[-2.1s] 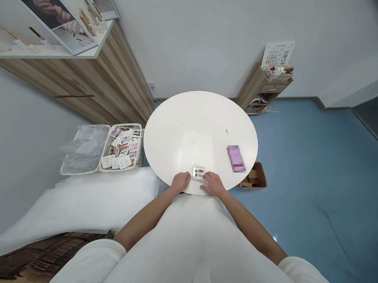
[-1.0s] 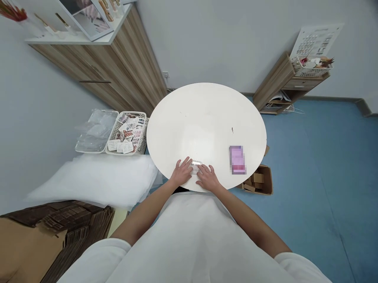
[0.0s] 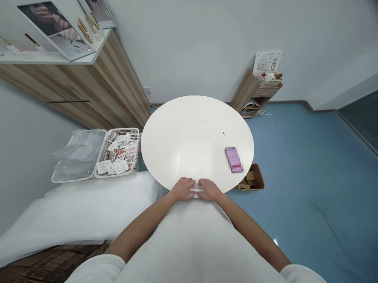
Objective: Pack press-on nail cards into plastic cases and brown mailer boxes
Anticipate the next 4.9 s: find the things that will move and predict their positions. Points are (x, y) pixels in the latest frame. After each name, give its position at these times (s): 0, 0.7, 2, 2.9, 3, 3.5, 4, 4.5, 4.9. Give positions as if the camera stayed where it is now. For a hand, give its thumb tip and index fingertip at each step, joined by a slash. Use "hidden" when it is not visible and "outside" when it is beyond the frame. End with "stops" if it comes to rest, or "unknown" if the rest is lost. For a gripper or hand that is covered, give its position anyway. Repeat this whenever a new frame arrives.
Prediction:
clear plastic case of press-on nails: (197, 188) (196, 178) (195, 185) hidden hidden hidden hidden hidden hidden
white foam wrap: (196, 178) (195, 167) (193, 174) (197, 169) (195, 167) (194, 167) (191, 166) (190, 165) (188, 167)
left hand: (194, 193)/(194, 189) (193, 180)/(193, 178) (192, 192)/(192, 184) (191, 175)/(192, 166) (195, 182)/(198, 172) (196, 185)/(199, 172) (197, 184)/(198, 169) (192, 186)/(196, 175) (184, 176)/(171, 172)
right hand: (200, 194)/(199, 187) (201, 179)/(199, 174) (198, 192)/(197, 184) (210, 175)/(216, 167) (208, 176)/(217, 169) (204, 170)/(208, 166) (201, 168)/(200, 166) (198, 176)/(196, 166) (198, 177)/(196, 166)

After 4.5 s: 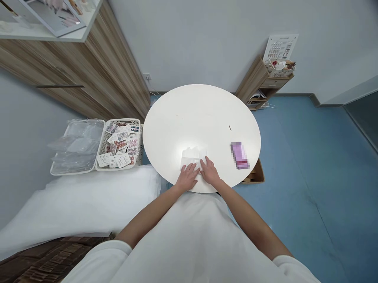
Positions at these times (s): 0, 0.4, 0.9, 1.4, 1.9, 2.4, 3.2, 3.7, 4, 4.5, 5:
white foam wrap: (194, 160) (192, 161) (194, 161) (200, 161) (199, 162) (199, 161) (200, 163) (199, 163) (198, 163) (181, 154) (152, 140)
left hand: (196, 181)/(201, 170) (188, 171)/(175, 166) (191, 170)/(189, 170) (200, 173)/(202, 170) (196, 177)/(200, 171) (195, 181)/(199, 168) (195, 166)/(191, 160) (194, 166)/(189, 165) (193, 166)/(189, 167) (176, 160)/(176, 160) (153, 151)/(148, 144)
right hand: (202, 171)/(201, 161) (202, 172)/(201, 161) (201, 174)/(200, 164) (203, 170)/(200, 163) (205, 168)/(202, 166) (200, 176)/(197, 170) (205, 161)/(210, 155) (204, 164)/(205, 162) (204, 170)/(203, 163) (188, 160)/(186, 156) (159, 147)/(157, 142)

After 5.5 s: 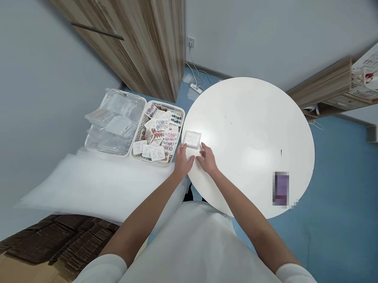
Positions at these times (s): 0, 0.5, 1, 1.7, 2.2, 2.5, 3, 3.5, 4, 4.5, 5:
brown cardboard mailer box: hidden hidden outside outside outside outside outside outside outside outside (183, 280)
left hand: (193, 156)/(187, 144) (197, 176)/(190, 165) (206, 218)/(199, 203) outside outside outside outside outside outside outside (158, 276)/(135, 252)
right hand: (198, 157)/(202, 143) (216, 182)/(216, 167) (215, 207)/(209, 199) (153, 272)/(142, 265) outside (90, 279)/(83, 267) outside/(66, 282) outside outside outside outside/(222, 281)

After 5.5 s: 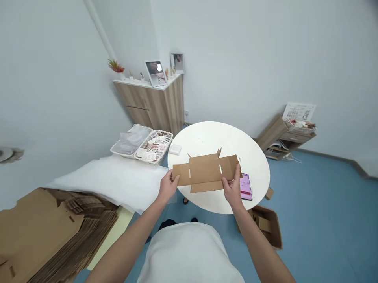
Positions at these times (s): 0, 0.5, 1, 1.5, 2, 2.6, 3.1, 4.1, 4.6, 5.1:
left hand: (179, 176)/(178, 170) (190, 174)/(191, 170) (189, 175)/(190, 171) (190, 179)/(191, 169) (196, 191)/(202, 184) (197, 187)/(202, 185) (201, 186)/(206, 177) (200, 192)/(203, 170) (186, 182)/(181, 177) (184, 183)/(184, 182)
right hand: (225, 179)/(239, 168) (226, 189)/(225, 184) (224, 192)/(228, 184) (224, 192)/(228, 181) (225, 177)/(227, 169) (223, 169)/(220, 167) (224, 175)/(219, 172) (210, 193)/(208, 171) stops

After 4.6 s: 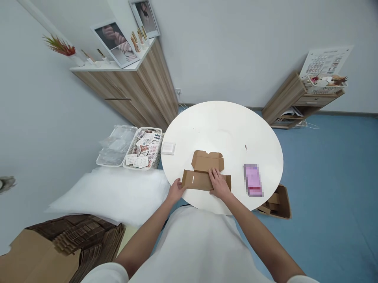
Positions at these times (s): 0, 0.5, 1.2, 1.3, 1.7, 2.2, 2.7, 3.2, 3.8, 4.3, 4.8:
brown cardboard mailer box: (206, 171) (206, 172) (202, 173) (202, 172) (203, 172) (201, 174) (201, 173) (202, 174) (204, 174) (202, 175) (200, 177)
left hand: (186, 186)/(180, 178) (183, 186)/(184, 184) (182, 182)/(183, 179) (182, 182)/(183, 179) (190, 186)/(188, 177) (185, 182)/(187, 179) (191, 194)/(190, 168) (189, 193)/(194, 168) (190, 198)/(195, 169) (190, 199)/(194, 170) (190, 202)/(193, 176)
right hand: (211, 192)/(209, 170) (212, 195)/(211, 171) (205, 196)/(206, 172) (205, 196)/(206, 172) (203, 198)/(204, 174) (202, 198)/(203, 174) (202, 196)/(203, 174) (203, 194)/(208, 174) (221, 193)/(219, 185) (216, 191)/(215, 178) (205, 181)/(217, 174)

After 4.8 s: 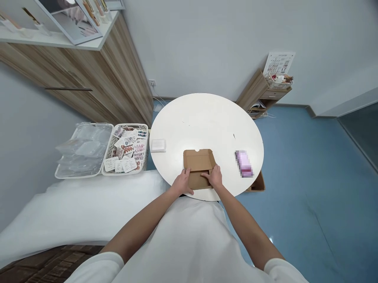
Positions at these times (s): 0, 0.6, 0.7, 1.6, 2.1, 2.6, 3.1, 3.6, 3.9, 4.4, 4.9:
brown cardboard mailer box: (198, 170) (199, 170) (199, 170) (199, 172) (199, 171) (201, 171) (209, 162) (208, 155) (208, 154) stops
left hand: (193, 195)/(191, 170) (196, 195)/(190, 171) (197, 194)/(190, 171) (196, 205)/(190, 170) (196, 198)/(191, 170) (194, 194)/(192, 169) (204, 183)/(199, 161) (203, 174)/(198, 156) (203, 174)/(195, 155) (160, 149)/(154, 146) (162, 149)/(158, 147)

